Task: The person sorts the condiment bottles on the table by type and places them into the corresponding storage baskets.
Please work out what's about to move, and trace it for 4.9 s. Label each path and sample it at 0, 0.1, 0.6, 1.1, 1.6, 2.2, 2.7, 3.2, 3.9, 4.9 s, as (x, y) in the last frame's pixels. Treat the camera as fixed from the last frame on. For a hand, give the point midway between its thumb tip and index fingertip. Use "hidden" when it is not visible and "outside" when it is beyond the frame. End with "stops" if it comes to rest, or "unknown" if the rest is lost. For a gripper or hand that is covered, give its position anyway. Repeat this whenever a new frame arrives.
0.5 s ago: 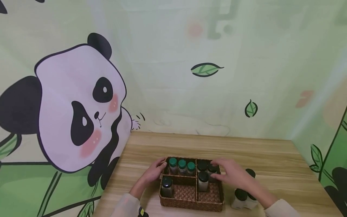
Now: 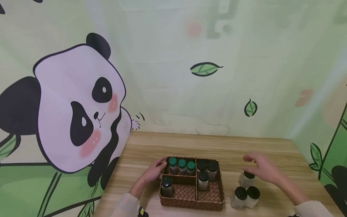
glass spice jar with black lid: (247, 178) (247, 178) (246, 177) (243, 169) (233, 168) (221, 173) (214, 177) (214, 179) stops
right hand: (234, 160) (236, 162) (238, 169) (234, 161) (226, 159) (214, 163) (207, 167) (206, 169) (205, 173) (228, 185)

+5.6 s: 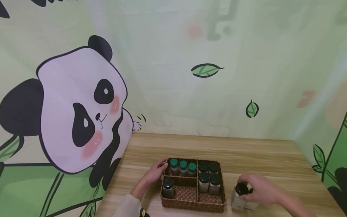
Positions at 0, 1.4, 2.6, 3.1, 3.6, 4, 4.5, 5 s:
glass spice jar with black lid: (240, 195) (185, 181) (180, 188) stops
right hand: (230, 186) (180, 171) (174, 179) (177, 176) (208, 169) (227, 173) (237, 183) (241, 190)

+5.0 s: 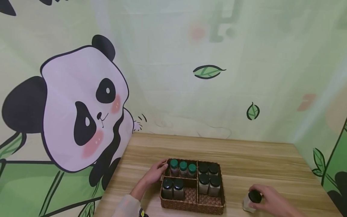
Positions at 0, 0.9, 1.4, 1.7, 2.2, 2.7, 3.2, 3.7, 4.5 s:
glass spice jar with black lid: (252, 201) (230, 175) (208, 178) (198, 182) (191, 187) stops
right hand: (240, 192) (220, 167) (198, 170) (189, 172) (183, 178) (182, 181) stops

